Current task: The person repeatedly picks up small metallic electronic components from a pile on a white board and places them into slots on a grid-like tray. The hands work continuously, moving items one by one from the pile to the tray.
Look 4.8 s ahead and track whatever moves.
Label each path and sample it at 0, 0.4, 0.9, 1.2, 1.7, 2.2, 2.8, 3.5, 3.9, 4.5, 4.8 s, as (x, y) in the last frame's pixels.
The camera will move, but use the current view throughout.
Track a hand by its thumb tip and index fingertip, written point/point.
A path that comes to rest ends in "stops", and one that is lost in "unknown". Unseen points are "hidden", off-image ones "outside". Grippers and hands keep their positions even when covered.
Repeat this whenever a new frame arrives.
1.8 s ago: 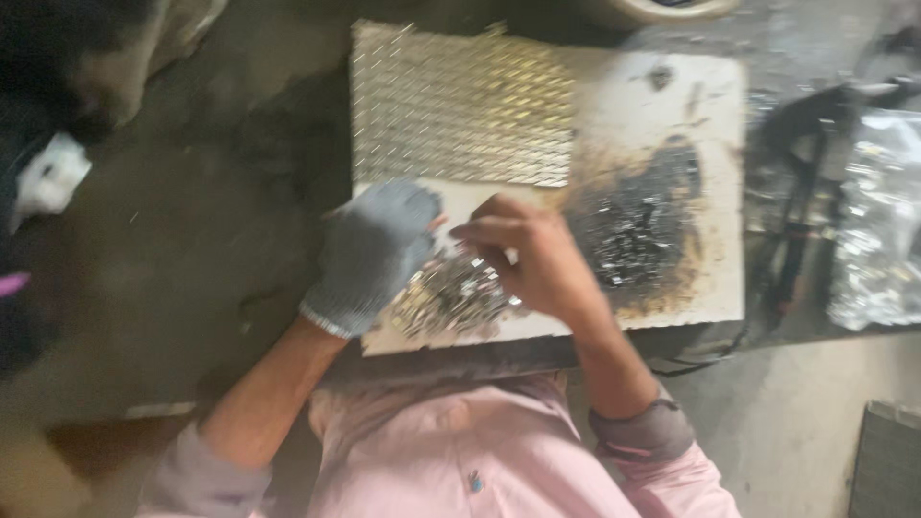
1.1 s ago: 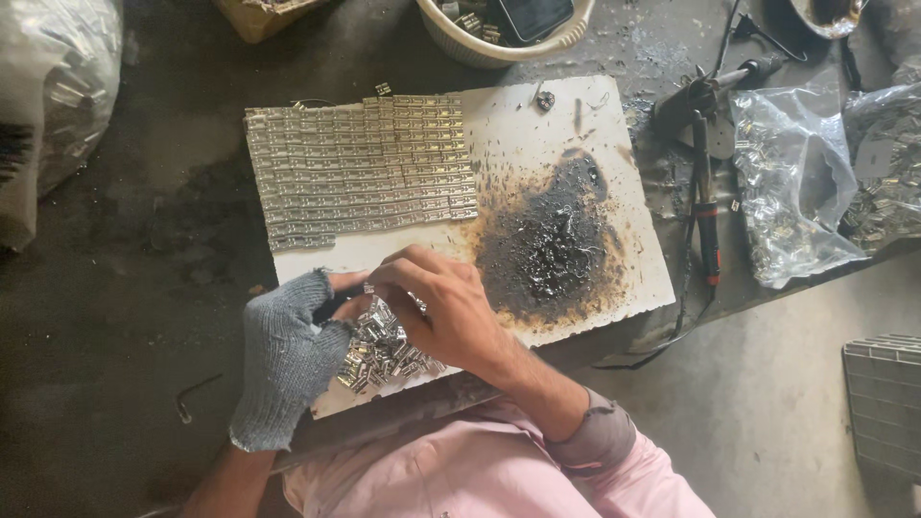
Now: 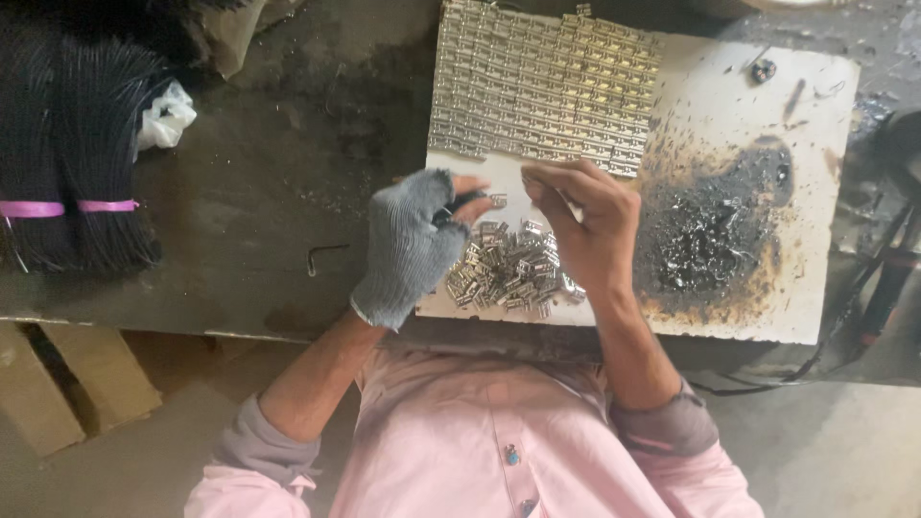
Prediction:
small metal clip: (527, 171) (513, 191) (506, 172) (506, 164) hidden hidden hidden hidden hidden hidden hidden
small metal clip: hidden hidden hidden hidden (516, 220) (523, 182) (517, 165) (517, 164) hidden hidden hidden
left hand: (490, 204)/(482, 185) (490, 187)/(466, 187) (498, 188)/(487, 176) (497, 173)/(486, 164) (510, 221)/(503, 204) (523, 204)/(517, 187) (522, 186)/(519, 158) (516, 182)/(519, 144) (514, 207)/(513, 182) (526, 213)/(526, 203) (525, 229)/(532, 206)
right hand: (534, 186)/(523, 173) (520, 200)/(510, 196) (526, 179)/(519, 169) (524, 167)/(529, 144) (542, 224)/(529, 217) (561, 204)/(549, 193) (548, 178)/(549, 155) (547, 183)/(548, 170) (554, 205)/(546, 194) (574, 225)/(572, 213) (581, 243)/(583, 235)

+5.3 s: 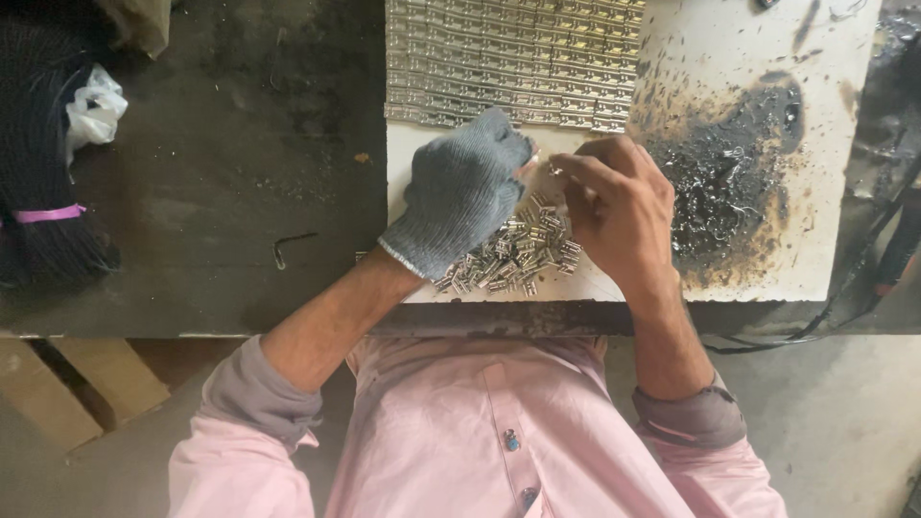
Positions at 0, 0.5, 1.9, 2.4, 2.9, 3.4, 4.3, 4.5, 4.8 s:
small metal clip: (551, 167) (546, 131) hidden hidden hidden hidden hidden hidden hidden
small metal clip: hidden hidden (578, 164) (574, 139) (573, 140) (573, 140) hidden hidden hidden
small metal clip: hidden hidden hidden hidden hidden (547, 193) (599, 171) (600, 161) (607, 146)
left hand: (530, 169)/(525, 153) (537, 152)/(520, 133) (544, 196)/(549, 174) (560, 163)/(553, 135) (534, 219)/(537, 197) (547, 211)/(537, 183) (589, 182)/(576, 173) (589, 169)/(581, 160) (589, 159)/(579, 149)
right hand: (571, 177)/(559, 157) (564, 143)/(560, 121) (593, 175)/(586, 162) (590, 153)/(592, 126) (575, 238)/(570, 223) (585, 218)/(575, 205) (617, 176)/(627, 170) (621, 186)/(619, 177) (625, 155)/(625, 134)

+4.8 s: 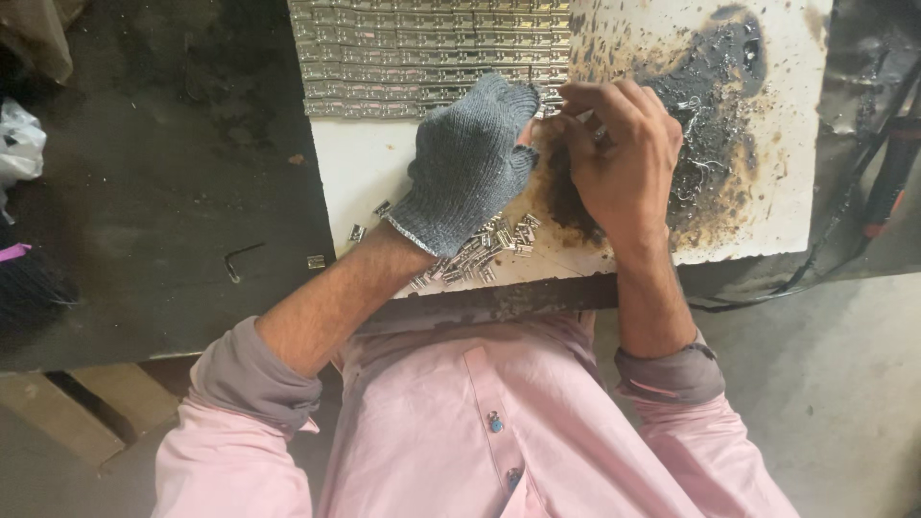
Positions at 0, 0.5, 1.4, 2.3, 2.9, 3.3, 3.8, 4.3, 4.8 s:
small metal clip: hidden hidden (343, 156) (340, 120) (343, 121) hidden hidden hidden hidden
small metal clip: hidden hidden hidden hidden hidden (376, 150) (368, 122) hidden hidden
small metal clip: hidden hidden hidden hidden hidden hidden hidden (391, 186) (408, 158)
left hand: (534, 128)/(522, 117) (478, 216)/(489, 194) (340, 168)/(324, 168) (319, 124)/(307, 103) (363, 214)/(350, 205) (378, 191)/(366, 160) (373, 151)/(352, 120) (396, 197)/(386, 186) (421, 180)/(398, 163)
right hand: (572, 118)/(568, 95) (541, 229)/(529, 215) (403, 160)/(393, 149) (366, 118)/(351, 87) (404, 151)/(399, 145) (419, 153)/(412, 141) (402, 124)/(397, 112) (452, 195)/(452, 181) (467, 152)/(450, 151)

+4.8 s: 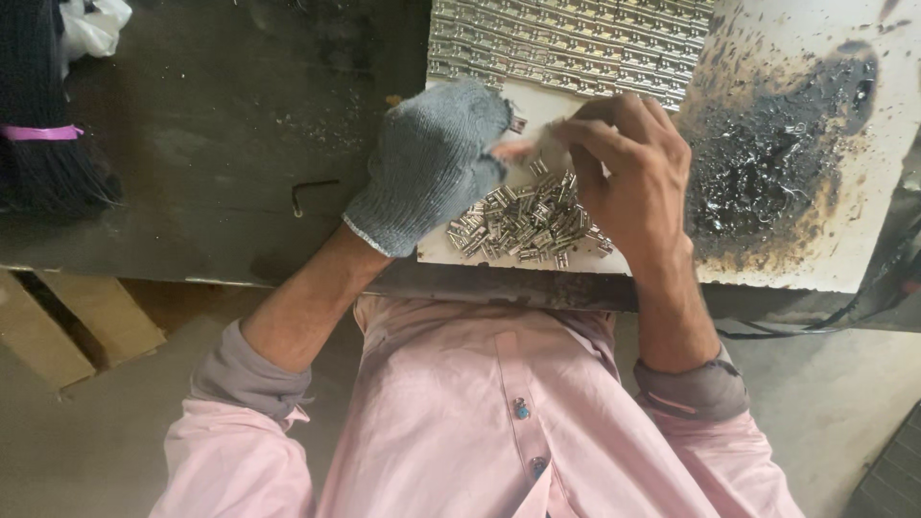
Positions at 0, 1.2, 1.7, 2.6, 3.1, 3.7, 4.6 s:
small metal clip: (517, 124) (522, 89) hidden hidden hidden hidden hidden
small metal clip: hidden hidden (535, 113) (558, 100) (559, 100) hidden hidden
small metal clip: hidden hidden hidden hidden (568, 184) (606, 153) (594, 107)
left hand: (525, 149)/(503, 128) (514, 101)/(506, 79) (517, 152)/(520, 137) (548, 113)/(532, 101) (557, 200)/(552, 165) (539, 181)/(553, 155) (546, 177)/(559, 145)
right hand: (573, 131)/(560, 127) (544, 94)/(548, 74) (574, 123)/(571, 122) (582, 111)/(574, 96) (586, 186)/(579, 176) (614, 171)/(618, 149) (608, 181)/(601, 166)

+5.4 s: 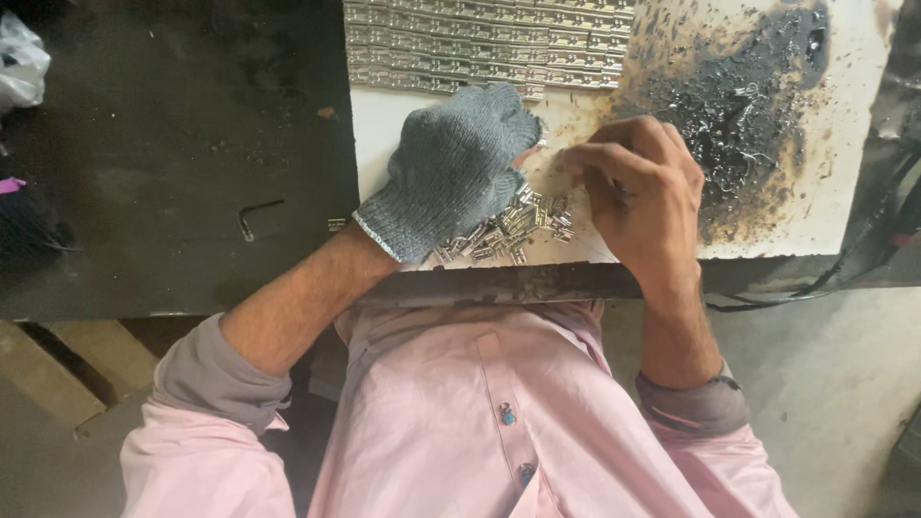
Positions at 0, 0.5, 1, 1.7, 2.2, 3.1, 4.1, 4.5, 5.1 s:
small metal clip: (541, 144) (564, 96) (561, 97) hidden hidden hidden hidden hidden hidden
small metal clip: hidden hidden (554, 211) (576, 170) (595, 167) (605, 125) (599, 98) (599, 98) hidden
left hand: (523, 156)/(523, 138) (551, 127)/(548, 92) (524, 206)/(531, 170) (556, 176)/(567, 157) (564, 200)/(577, 179) (580, 149)/(568, 132) (514, 194)/(521, 174) (504, 189)/(520, 168) (371, 126)/(369, 116)
right hand: (590, 164)/(573, 153) (593, 119)/(589, 85) (568, 221)/(559, 204) (574, 181)/(582, 163) (584, 198)/(594, 196) (605, 132)/(619, 128) (582, 195)/(578, 177) (570, 169)/(564, 154) (426, 137)/(413, 122)

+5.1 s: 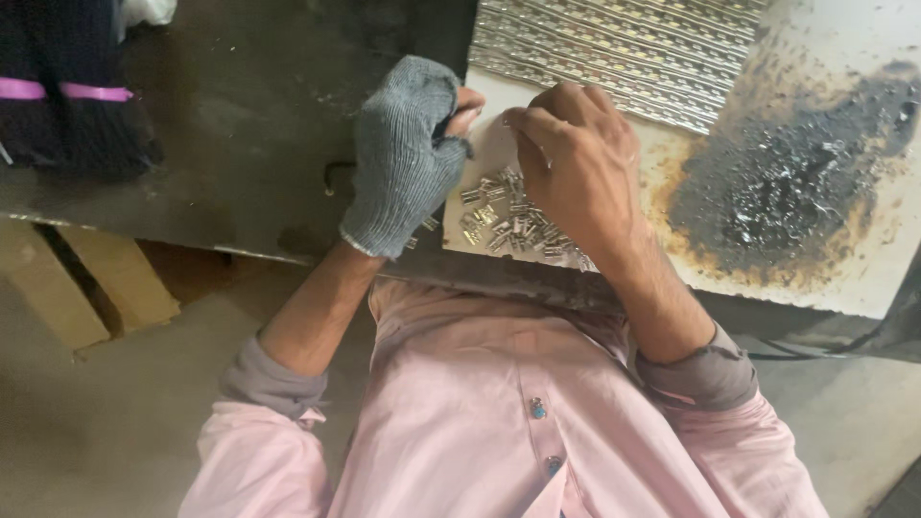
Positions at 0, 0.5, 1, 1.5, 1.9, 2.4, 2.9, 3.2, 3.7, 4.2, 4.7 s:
small metal clip: (475, 111) (482, 81) (488, 86) hidden hidden hidden hidden hidden hidden hidden hidden
small metal clip: hidden hidden (533, 197) (544, 141) (542, 140) (553, 135) (528, 103) (521, 92) (526, 94) hidden hidden
small metal clip: hidden hidden hidden hidden hidden hidden hidden hidden (508, 156) (536, 135) (556, 106)
left hand: (477, 110)/(475, 100) (484, 83)/(461, 48) (479, 107)/(460, 89) (500, 141)/(493, 121) (503, 158)/(501, 147) (517, 168)/(512, 128) (520, 115)/(506, 97) (516, 99)/(513, 59) (520, 173)/(508, 145) (523, 167)/(520, 138) (551, 147)/(542, 104)
right hand: (522, 132)/(513, 115) (510, 93)/(511, 54) (534, 200)/(533, 180) (556, 139)/(550, 136) (555, 146)/(553, 140) (560, 147)/(558, 130) (554, 118)/(545, 108) (548, 107)/(540, 97) (564, 159)/(555, 150) (581, 156)/(575, 144) (580, 118)/(586, 88)

